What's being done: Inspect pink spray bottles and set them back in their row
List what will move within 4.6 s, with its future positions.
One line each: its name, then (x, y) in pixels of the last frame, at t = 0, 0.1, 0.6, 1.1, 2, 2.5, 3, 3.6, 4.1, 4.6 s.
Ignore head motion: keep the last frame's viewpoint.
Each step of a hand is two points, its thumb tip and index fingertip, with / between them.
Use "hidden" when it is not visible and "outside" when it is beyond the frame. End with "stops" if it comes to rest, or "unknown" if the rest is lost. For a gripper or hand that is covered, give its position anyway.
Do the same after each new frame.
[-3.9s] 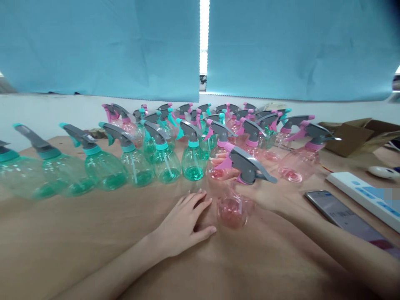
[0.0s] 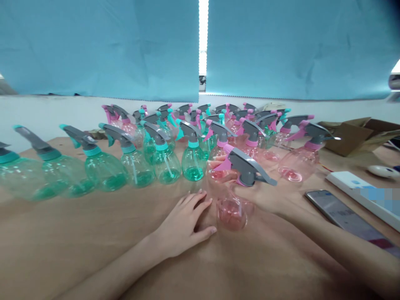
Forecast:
pink spray bottle with grey trigger head: (237, 193) (237, 193) (237, 194) (240, 194) (238, 193) (238, 192) (279, 188) (280, 155) (274, 151) (278, 150)
left hand: (215, 231)/(213, 201) (215, 231)/(213, 202) (215, 231)/(213, 201) (214, 231)/(213, 202) (215, 230)/(213, 201) (214, 227)/(213, 201) (217, 219)/(216, 203) (264, 211)/(267, 198) stops
right hand: (230, 184)/(216, 179) (230, 185)/(217, 182) (230, 184)/(224, 186) (235, 183)/(235, 188) (231, 183)/(225, 182) (219, 185)/(229, 180) (276, 184)/(277, 186) (277, 148)/(285, 149) (269, 143)/(278, 141) (299, 151)/(301, 157)

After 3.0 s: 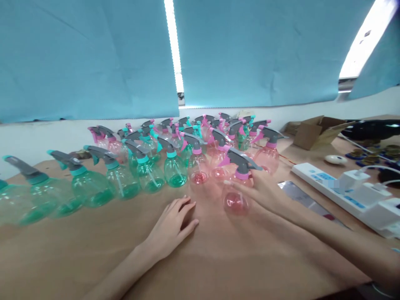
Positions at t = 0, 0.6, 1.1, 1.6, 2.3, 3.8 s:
pink spray bottle with grey trigger head: (238, 186) (246, 157) (243, 154) stops
pink spray bottle with grey trigger head: (267, 153) (267, 153) (267, 153) (267, 153) (271, 152) (213, 197)
left hand: (196, 220)/(197, 206) (238, 208)/(240, 196) (238, 208)/(241, 196) (237, 208)/(240, 195) (253, 207)/(258, 197) (211, 235)/(204, 197)
right hand: (234, 182)/(240, 184) (242, 152)/(251, 151) (237, 148)/(246, 146) (257, 153)/(261, 157) (272, 140)/(275, 138) (206, 187)/(211, 189)

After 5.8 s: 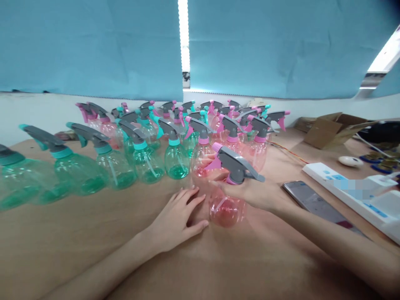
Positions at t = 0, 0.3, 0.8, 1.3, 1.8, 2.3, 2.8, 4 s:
right hand: (214, 180)/(217, 185) (215, 178)/(227, 188) (223, 184)/(223, 186) (222, 185)/(218, 185) (223, 182)/(220, 183) (223, 183)/(224, 185) (227, 182)/(230, 189) (222, 180)/(220, 179)

